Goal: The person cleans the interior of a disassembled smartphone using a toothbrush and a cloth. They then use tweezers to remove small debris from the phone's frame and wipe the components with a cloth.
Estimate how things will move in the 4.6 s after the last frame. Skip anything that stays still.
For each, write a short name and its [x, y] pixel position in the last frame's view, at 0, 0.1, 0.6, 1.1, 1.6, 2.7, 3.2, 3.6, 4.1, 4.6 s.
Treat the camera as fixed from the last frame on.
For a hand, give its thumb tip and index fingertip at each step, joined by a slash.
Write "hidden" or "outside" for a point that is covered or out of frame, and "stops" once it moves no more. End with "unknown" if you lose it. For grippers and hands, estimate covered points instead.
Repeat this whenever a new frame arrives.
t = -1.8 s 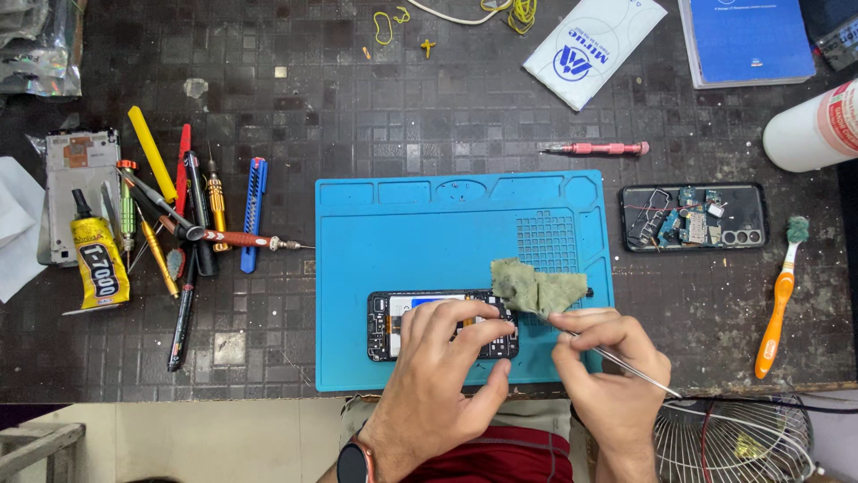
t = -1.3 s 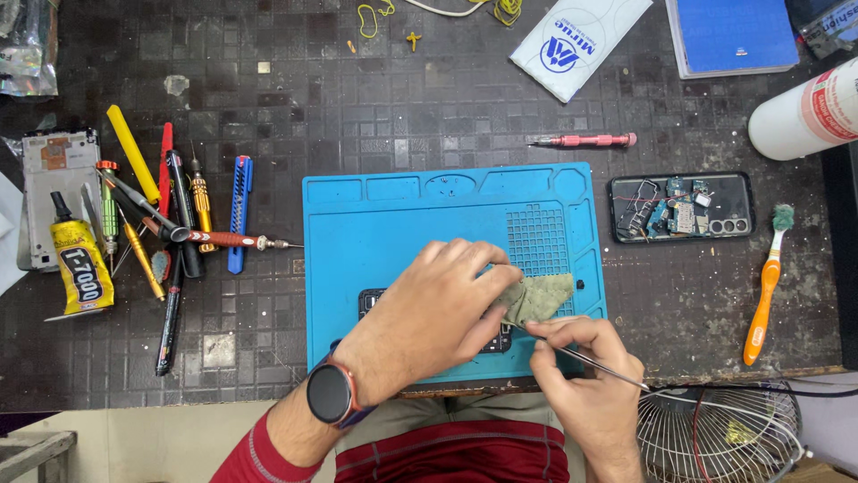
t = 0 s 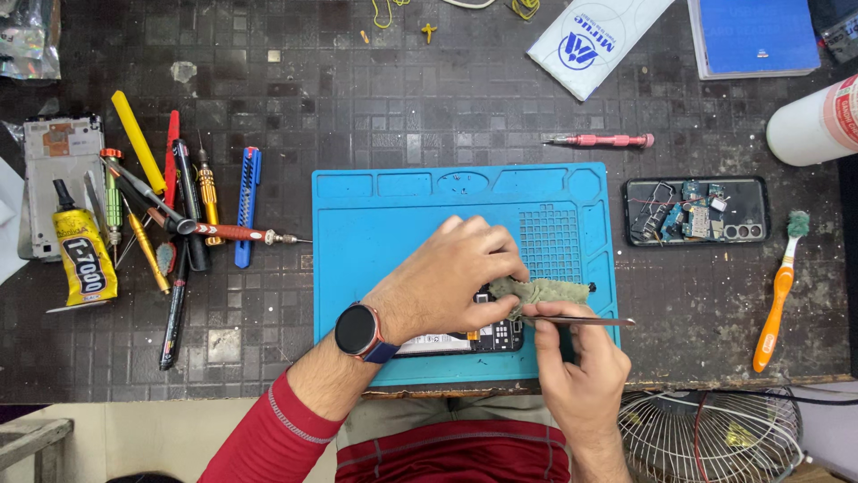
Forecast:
metal tweezers: [579, 321] [585, 321] [618, 344] [580, 333] [576, 334] [580, 308] [538, 366] [573, 325] stops
right hand: [540, 320]/[544, 305] [543, 323]/[547, 305] [566, 334]/[579, 323] [542, 326]/[548, 315] [538, 324]/[542, 313] [542, 315]/[541, 304] [518, 345]/[517, 330] [546, 323]/[547, 312] [516, 335]/[518, 317] [535, 321]/[537, 311]

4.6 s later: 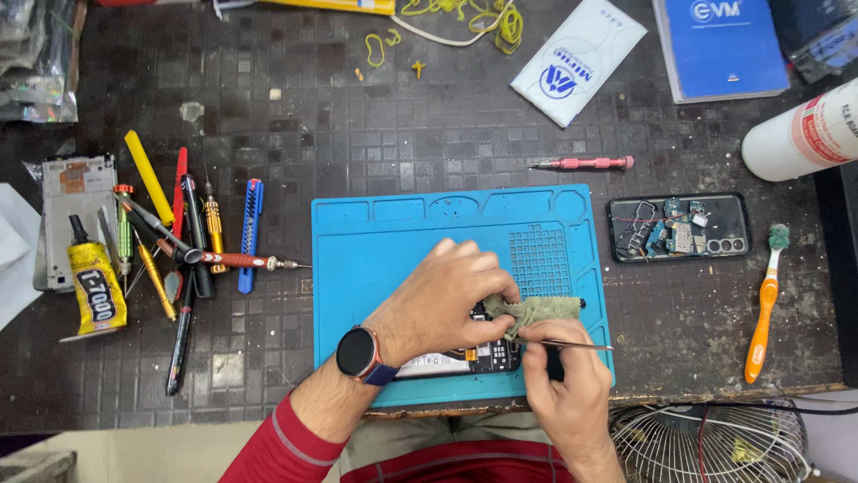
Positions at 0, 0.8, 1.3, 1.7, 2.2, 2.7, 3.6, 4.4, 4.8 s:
green cleaning cloth: [535, 310] [536, 318] [532, 320] [540, 315] [556, 312] [548, 320] [529, 303] [540, 323] [548, 322]
metal tweezers: [566, 343] [545, 358] [534, 341] [526, 329] [518, 329] [511, 335] hidden hidden [527, 311]
right hand: [533, 344]/[534, 334] [521, 341]/[519, 340] [502, 323]/[508, 320] [500, 314]/[505, 314] [505, 319]/[506, 316] [496, 320]/[501, 318] [519, 321]/[520, 317] [502, 313]/[507, 312] [498, 302]/[503, 304]

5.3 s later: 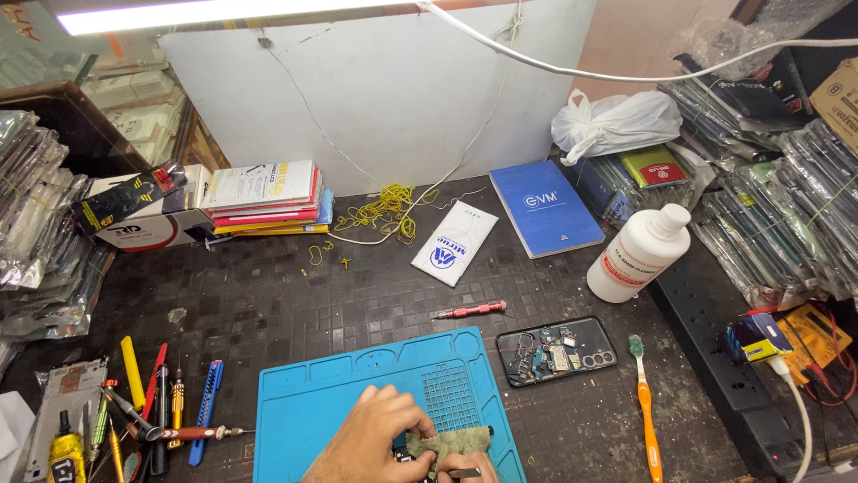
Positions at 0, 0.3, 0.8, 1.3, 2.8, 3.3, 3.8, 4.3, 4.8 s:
green cleaning cloth: [452, 441] [450, 446] [441, 456] [436, 454] [425, 454] stops
metal tweezers: [463, 472] [468, 476] outside outside [479, 480] [475, 468] [494, 471] [484, 470] [485, 478]
left hand: [428, 459]/[423, 441] [424, 462]/[424, 445] [418, 473]/[417, 454] [416, 471]/[415, 452] outside outside outside outside [404, 404]/[410, 396]
right hand: [440, 465]/[446, 470] [448, 467]/[452, 472] outside/[453, 479] outside/[453, 476] outside/[450, 476] [442, 473]/[445, 466] [462, 475]/[466, 470] [453, 478]/[456, 470] [456, 481]/[459, 474]

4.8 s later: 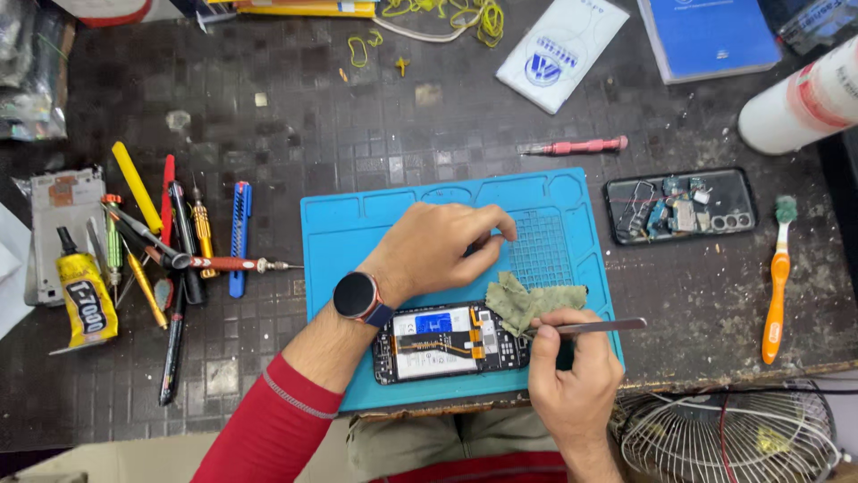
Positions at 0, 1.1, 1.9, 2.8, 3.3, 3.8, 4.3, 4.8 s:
green cleaning cloth: [531, 301] [534, 295] [538, 294] [508, 217] [377, 138] [392, 129] [374, 138] [374, 138]
metal tweezers: [587, 327] [583, 331] [591, 327] [671, 357] [687, 320] [677, 323] [678, 316] [670, 324]
small black phone component: [586, 288] [586, 288] [586, 288] [586, 288] [586, 288] [586, 288] [586, 286] [571, 303]
left hand: [497, 239]/[507, 229] [488, 351]/[503, 275] [480, 364]/[517, 277] [487, 226]/[478, 215] [367, 131]/[354, 125] [386, 147]/[352, 134] [468, 195]/[450, 176] [520, 286]/[530, 266]
right hand: [548, 324]/[553, 318] [542, 320]/[547, 313] [546, 319]/[554, 312] [635, 344]/[638, 332] [652, 305]/[677, 308] [642, 306]/[666, 310] [646, 301]/[669, 309] [643, 313]/[659, 316]

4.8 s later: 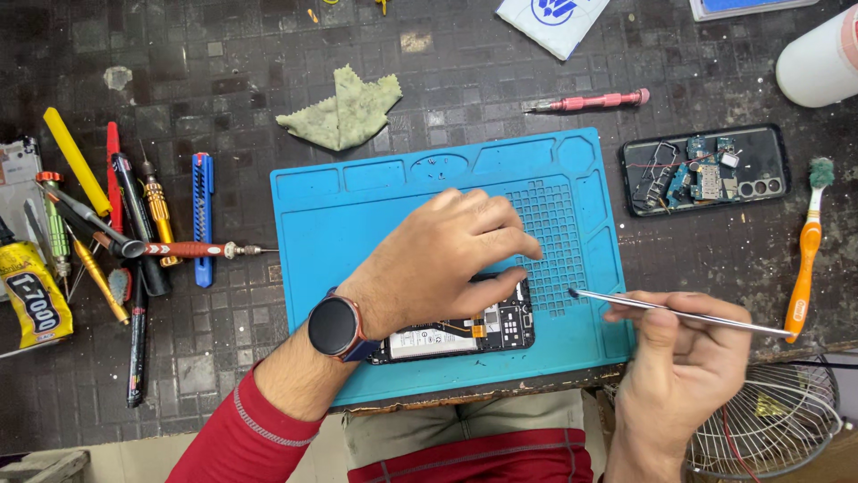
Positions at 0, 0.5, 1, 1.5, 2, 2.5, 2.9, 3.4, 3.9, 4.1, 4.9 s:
green cleaning cloth: [342, 111] [342, 111] [342, 111] [342, 111] [342, 111] [342, 111] [342, 111] [363, 101] [514, 184] [585, 312] [562, 343]
metal tweezers: [684, 314] [642, 305] [641, 304] [648, 308] [698, 348] [658, 335] [605, 329] [596, 330] [603, 346] [602, 353] hidden
small black phone component: [574, 293] [539, 295] [538, 294] [532, 293] [530, 293] [544, 297] [543, 327] [365, 126] [488, 223] [545, 325] hidden
left hand: [517, 280]/[528, 258] [521, 298]/[534, 277] [524, 305]/[525, 294] [515, 300]/[504, 297] [516, 301]/[504, 297] [538, 295]/[532, 283] [514, 296]/[542, 307] [367, 131]/[353, 132] [467, 231]/[462, 223] [525, 331]/[518, 324] [524, 340]/[514, 334]
right hand: [654, 303]/[670, 304] [618, 297]/[637, 293] [616, 295]/[634, 290] [625, 300]/[644, 300] [663, 336]/[655, 331] [612, 317]/[615, 310] [580, 314]/[587, 301] [573, 310]/[575, 306] [568, 317]/[583, 294] [560, 324]/[584, 293] [547, 337]/[564, 314]

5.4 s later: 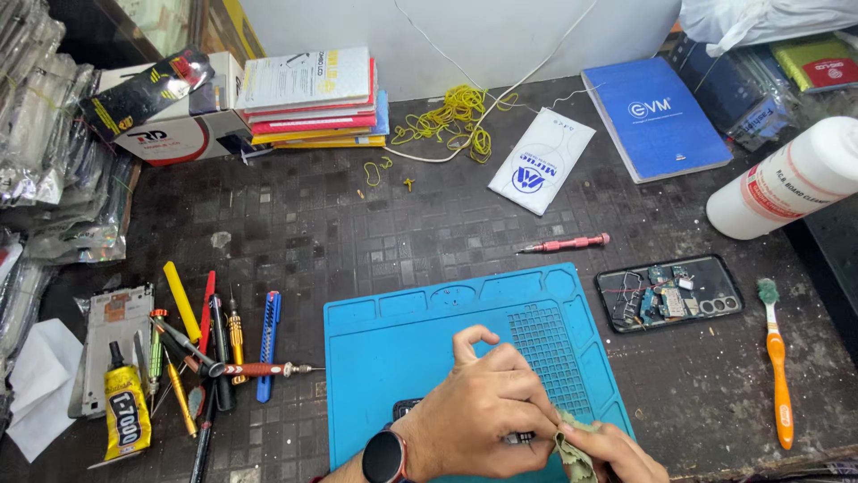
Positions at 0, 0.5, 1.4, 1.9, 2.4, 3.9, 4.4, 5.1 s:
green cleaning cloth: [575, 453] [585, 449] [581, 461] [573, 454] [589, 441] [577, 413] [573, 413] [578, 424]
left hand: [546, 441]/[538, 446] [554, 444]/[548, 445] [557, 451]/[559, 440] [557, 446]/[559, 430] [558, 428]/[551, 413] [553, 420]/[548, 405] [536, 402]/[529, 388] [525, 371]/[536, 363]
right hand: [574, 456]/[571, 419] [567, 440]/[579, 426] [574, 471]/[574, 427] [566, 443]/[571, 410] [571, 435]/[581, 414] [578, 421]/[590, 425] [582, 426]/[601, 432] [603, 433]/[619, 433]

